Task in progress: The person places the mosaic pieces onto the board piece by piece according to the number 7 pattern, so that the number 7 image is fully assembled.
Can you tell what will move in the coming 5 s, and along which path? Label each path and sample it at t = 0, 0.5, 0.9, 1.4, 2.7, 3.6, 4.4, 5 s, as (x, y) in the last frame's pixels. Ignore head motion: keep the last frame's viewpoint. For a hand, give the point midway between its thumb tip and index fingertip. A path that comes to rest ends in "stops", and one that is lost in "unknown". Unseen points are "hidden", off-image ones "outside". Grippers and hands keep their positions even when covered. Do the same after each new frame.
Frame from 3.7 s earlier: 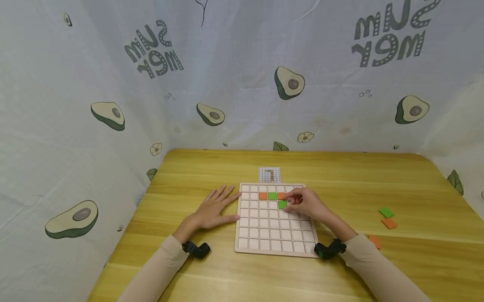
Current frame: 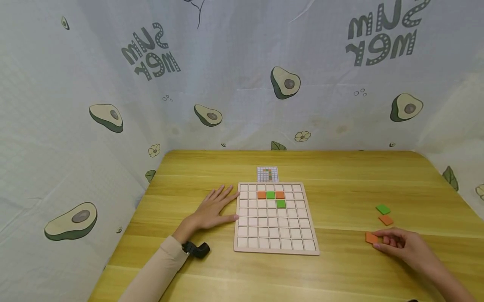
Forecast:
orange square tile: (372, 238) (371, 235) (362, 224) (340, 213) (289, 206) (282, 211) stops
right hand: (387, 243) (386, 239) (375, 227) (351, 215) (301, 209) (293, 213) (293, 214) (299, 207)

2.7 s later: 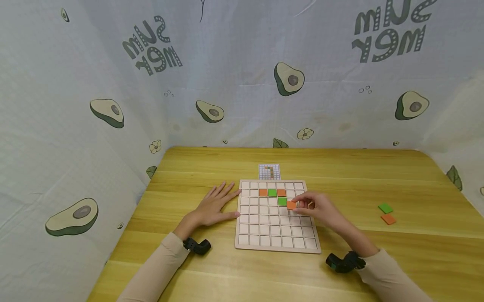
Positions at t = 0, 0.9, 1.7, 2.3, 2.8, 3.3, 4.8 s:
right hand: (303, 208) (294, 211) (295, 212) (301, 206) (328, 197) (365, 198) (397, 212)

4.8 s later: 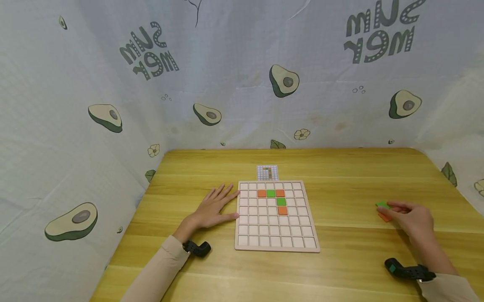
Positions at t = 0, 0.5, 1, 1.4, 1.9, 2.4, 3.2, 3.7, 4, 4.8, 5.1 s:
green square tile: (383, 206) (382, 206) (381, 205) (381, 203) (371, 196) (348, 194) (307, 206) (290, 213) (286, 218) stops
right hand: (393, 209) (396, 208) (394, 208) (394, 205) (384, 198) (360, 196) (318, 209) (300, 216) (296, 220) stops

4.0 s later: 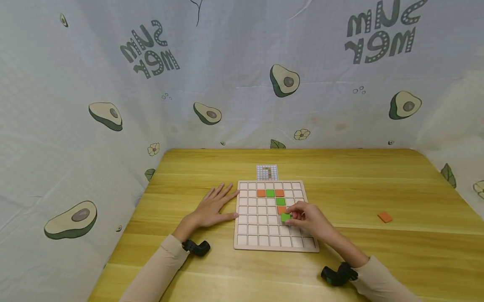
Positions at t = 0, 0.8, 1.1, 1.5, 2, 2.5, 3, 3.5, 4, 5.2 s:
right hand: (295, 220) (293, 221) (293, 221) (307, 214) (341, 207) (374, 210) (392, 214) (397, 217) (395, 220) (399, 216)

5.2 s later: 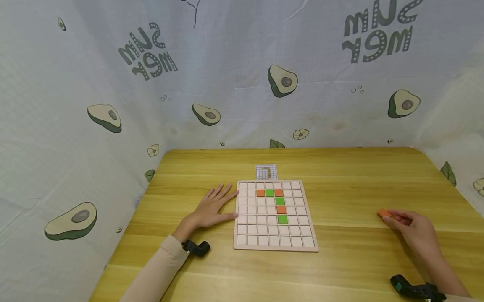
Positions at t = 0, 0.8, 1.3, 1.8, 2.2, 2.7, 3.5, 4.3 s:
orange square tile: (384, 214) (357, 207) (334, 208) (311, 209) (299, 212) (290, 220) (284, 227) (283, 229)
right hand: (399, 215) (369, 210) (345, 210) (323, 211) (310, 215) (300, 222) (295, 229) (294, 230)

